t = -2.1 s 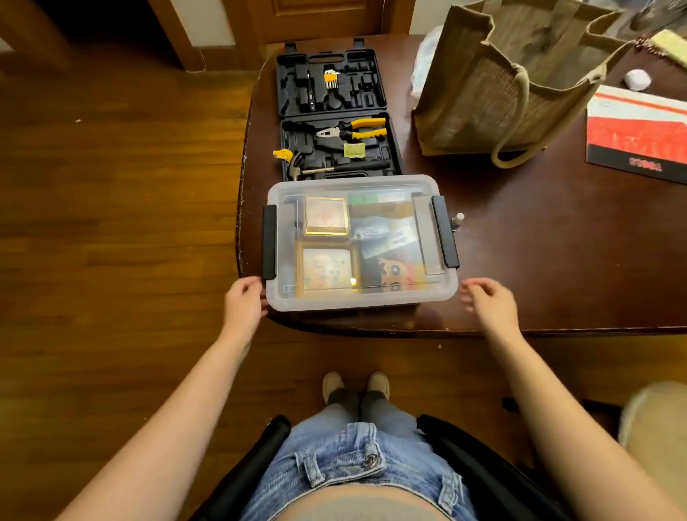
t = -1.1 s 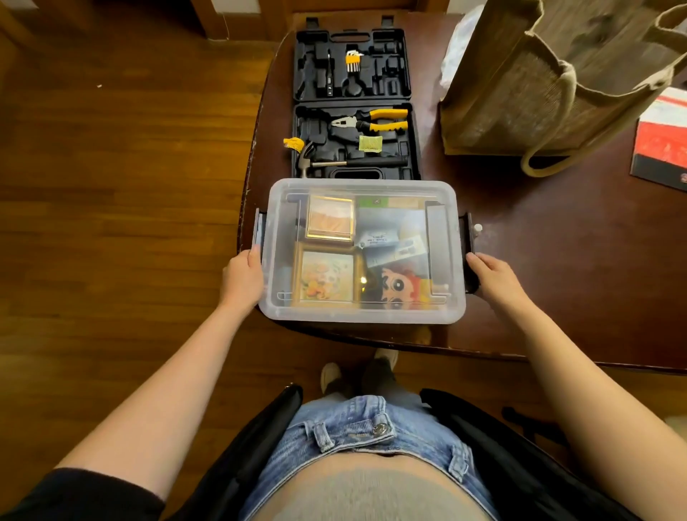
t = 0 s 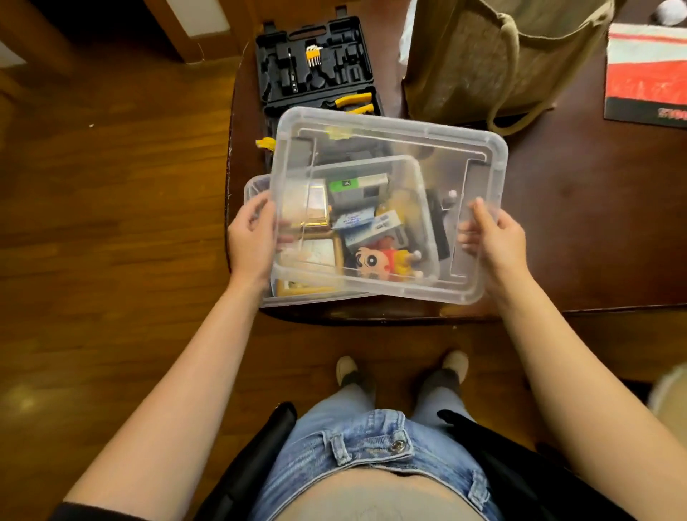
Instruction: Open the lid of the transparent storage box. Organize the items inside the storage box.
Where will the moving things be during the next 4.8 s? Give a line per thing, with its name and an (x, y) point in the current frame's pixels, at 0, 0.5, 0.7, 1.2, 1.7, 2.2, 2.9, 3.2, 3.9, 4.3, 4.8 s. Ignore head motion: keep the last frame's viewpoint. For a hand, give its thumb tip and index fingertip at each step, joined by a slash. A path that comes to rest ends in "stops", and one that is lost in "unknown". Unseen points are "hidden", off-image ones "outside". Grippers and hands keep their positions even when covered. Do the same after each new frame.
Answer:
clear plastic lid: (386, 204) (569, 209) (586, 217) (576, 227) (563, 221) (572, 221) stops
small nail polish bottle with white cap: (450, 200) (450, 200) (450, 200) (450, 200) (450, 200) (450, 200) (452, 200) (451, 201) (447, 153) (415, 151) (397, 178)
white and green carton: (357, 188) (357, 188) (357, 188) (357, 188) (357, 188) (357, 188) (357, 188) (364, 184) (371, 182) (351, 171) (320, 214)
left hand: (269, 204)/(275, 193) (553, 235)/(539, 223) (566, 244)/(546, 220) (550, 235)/(518, 224) (529, 246)/(504, 238) (540, 203)/(550, 200) (319, 189)/(335, 186) (336, 180)/(348, 177) (349, 187)/(356, 180) (326, 165)/(336, 160) (312, 180)/(319, 176)
right hand: (476, 200)/(466, 210) (635, 255)/(633, 254) (644, 269)/(641, 262) (643, 280)/(633, 284) (625, 278)/(626, 302) (562, 229)/(563, 240) (450, 195)/(459, 185) (446, 192)/(449, 187) (456, 134)/(447, 144) (421, 132)/(414, 145) (395, 163)/(396, 171)

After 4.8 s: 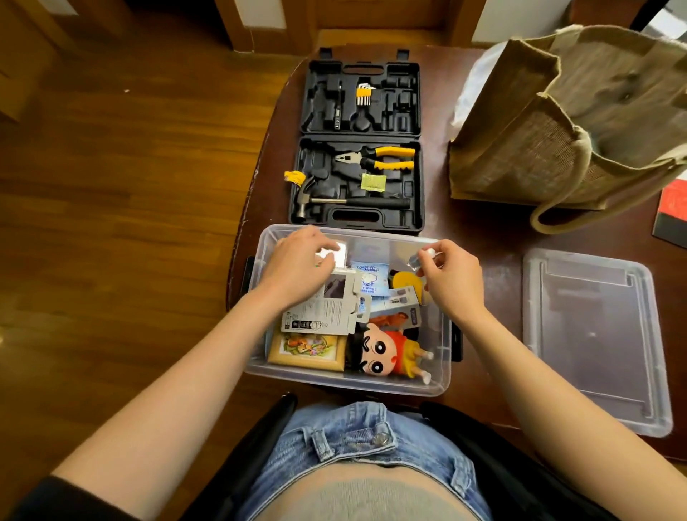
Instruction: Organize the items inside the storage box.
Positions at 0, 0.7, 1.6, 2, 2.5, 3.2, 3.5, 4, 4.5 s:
small nail polish bottle with white cap: (421, 259) (426, 259) hidden hidden hidden (415, 274) stops
white and green carton: (322, 304) (322, 304) (322, 304) (322, 304) (322, 304) (322, 304) (322, 304) (322, 304) (292, 319)
left hand: (331, 251)/(340, 245) (398, 282)/(408, 271) (383, 294)/(388, 295) (380, 292)/(390, 293) (382, 292)/(386, 297) (397, 276)/(408, 279) (395, 278)/(411, 283) (334, 235)/(354, 234) (314, 289)/(304, 281)
right hand: (423, 250)/(422, 256) (427, 251)/(430, 252) (429, 272)/(421, 275) (411, 270)/(410, 276) (420, 275)/(414, 277) (384, 288)/(391, 294) (385, 291)/(394, 292) (396, 286)/(387, 290) (349, 293)/(351, 304)

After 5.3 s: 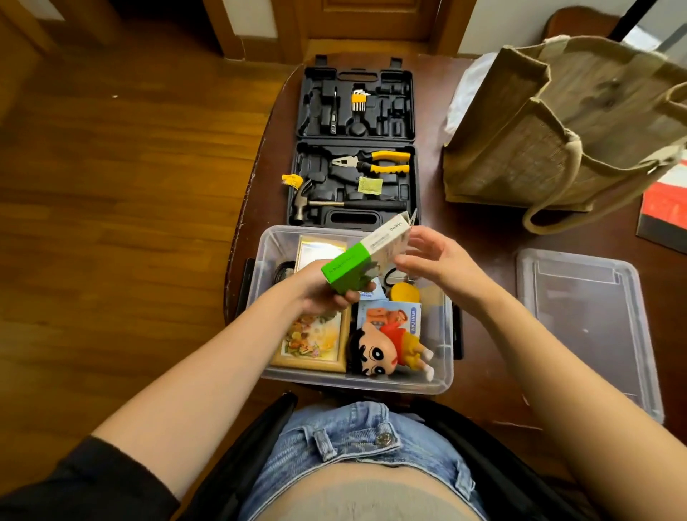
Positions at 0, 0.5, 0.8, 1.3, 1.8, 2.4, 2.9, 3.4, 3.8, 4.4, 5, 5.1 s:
white and green carton: (367, 254) (414, 241) (409, 245) (403, 249) (405, 246) (383, 260) (384, 266) (376, 264) (385, 260) stops
light blue wipe packet: (372, 292) (376, 290) (360, 272) (356, 273) (352, 274) (352, 274) (352, 274) (363, 273) (372, 271) (388, 269) (329, 308) (319, 314)
left hand: (357, 264)/(374, 272) (367, 273)/(376, 276) (365, 312)/(378, 289) (380, 293)/(385, 287) (409, 287)/(397, 290) (412, 302)/(400, 288) (408, 302)/(399, 286) (380, 314)/(387, 293) (366, 297)/(370, 294) (367, 277)/(385, 263) (331, 285)/(336, 287) (324, 291)/(330, 293)
right hand: (395, 261)/(390, 237) (438, 256)/(440, 242) (431, 253)/(434, 243) (423, 258)/(425, 246) (424, 253)/(425, 240) (411, 265)/(408, 260) (411, 266)/(401, 252) (395, 262)/(375, 253) (407, 245)/(399, 242) (423, 297)/(406, 290) (389, 298)/(392, 301) (382, 303)/(392, 306)

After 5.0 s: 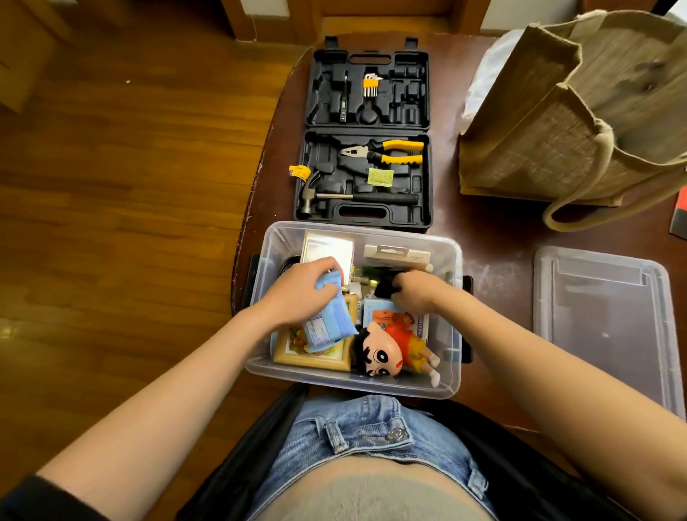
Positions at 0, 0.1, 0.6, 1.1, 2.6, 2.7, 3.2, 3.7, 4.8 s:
white and green carton: (396, 259) (396, 259) (396, 259) (396, 259) (401, 257) (401, 257) (400, 258) (400, 257) (396, 276)
light blue wipe packet: (328, 314) (317, 320) (299, 323) (305, 309) stops
blue carton with orange product picture: (393, 317) (392, 317) (385, 303) (312, 329) (310, 345) stops
cartoon boy doll in red shirt: (394, 348) (394, 348) (394, 348) (394, 348) (394, 348) (394, 348) (394, 348) (394, 348) (373, 336)
left hand: (334, 285)/(339, 287) (326, 291)/(332, 294) (303, 280)/(309, 284) (297, 261)/(313, 256) (362, 254)/(392, 240) (362, 254)/(392, 237) (358, 257)/(389, 242) (360, 258)/(392, 235) (390, 316)/(390, 309)
right hand: (395, 297)/(399, 300) (387, 302)/(399, 304) (385, 302)/(390, 281) (337, 316)/(325, 296) (403, 299)/(403, 278) (404, 294)/(405, 278) (399, 310)/(397, 291) (408, 303)/(407, 283) (415, 344)/(422, 343)

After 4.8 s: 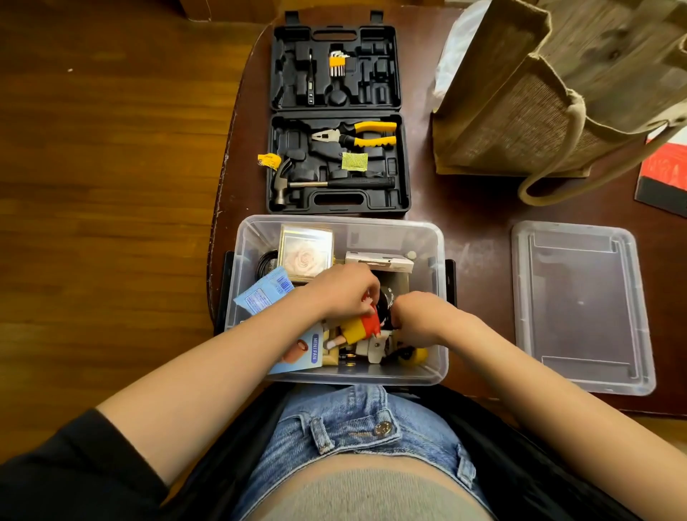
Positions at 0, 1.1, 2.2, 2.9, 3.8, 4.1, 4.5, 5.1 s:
white and green carton: (379, 263) (375, 240) (377, 244) (377, 242) (375, 244) (374, 244) (377, 254) (376, 243)
cartoon boy doll in red shirt: (360, 325) (362, 313) (360, 329) (367, 312) (350, 318) (350, 319) (357, 320) (366, 328)
left hand: (375, 305)/(376, 298) (365, 283)/(360, 284) (371, 303)/(366, 304) (366, 297)/(360, 301) (347, 304)/(346, 307) (347, 305)/(346, 308) (350, 305)/(350, 309) (362, 310)/(360, 313)
right hand: (403, 330)/(409, 330) (407, 253)/(398, 235) (408, 258)/(387, 237) (397, 261)/(395, 242) (398, 261)/(391, 236) (401, 256)/(393, 242) (407, 262)/(402, 244) (408, 242)/(407, 245)

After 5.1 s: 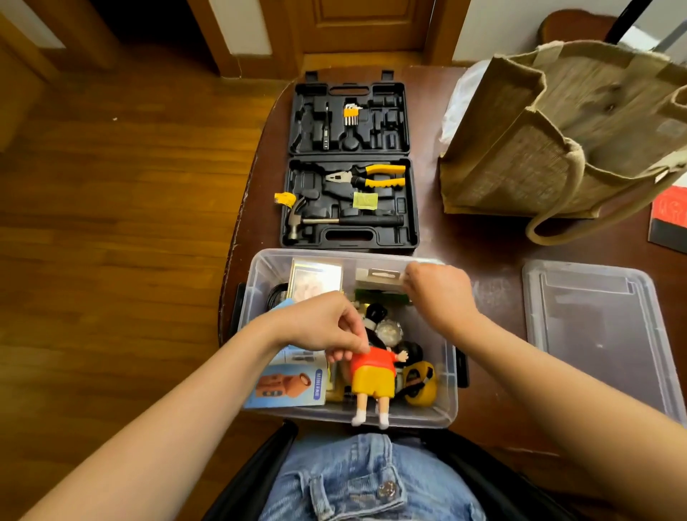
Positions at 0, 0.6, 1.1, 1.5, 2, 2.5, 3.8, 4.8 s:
cartoon boy doll in red shirt: (372, 368) (374, 364) (380, 360) (391, 354) (385, 347) (428, 348) (270, 294) (254, 292)
left hand: (366, 349)/(364, 352) (367, 346)/(366, 352) (370, 340)/(370, 344) (380, 336)/(380, 342) (392, 319)/(391, 326) (375, 278)/(375, 265) (243, 270)/(254, 271) (227, 264)/(240, 270)
right hand: (414, 282)/(413, 284) (408, 294)/(402, 284) (408, 287)/(402, 277) (405, 292)/(396, 279) (371, 348)/(377, 337) (425, 346)/(424, 336) (384, 325)/(385, 336) (374, 324)/(369, 315)

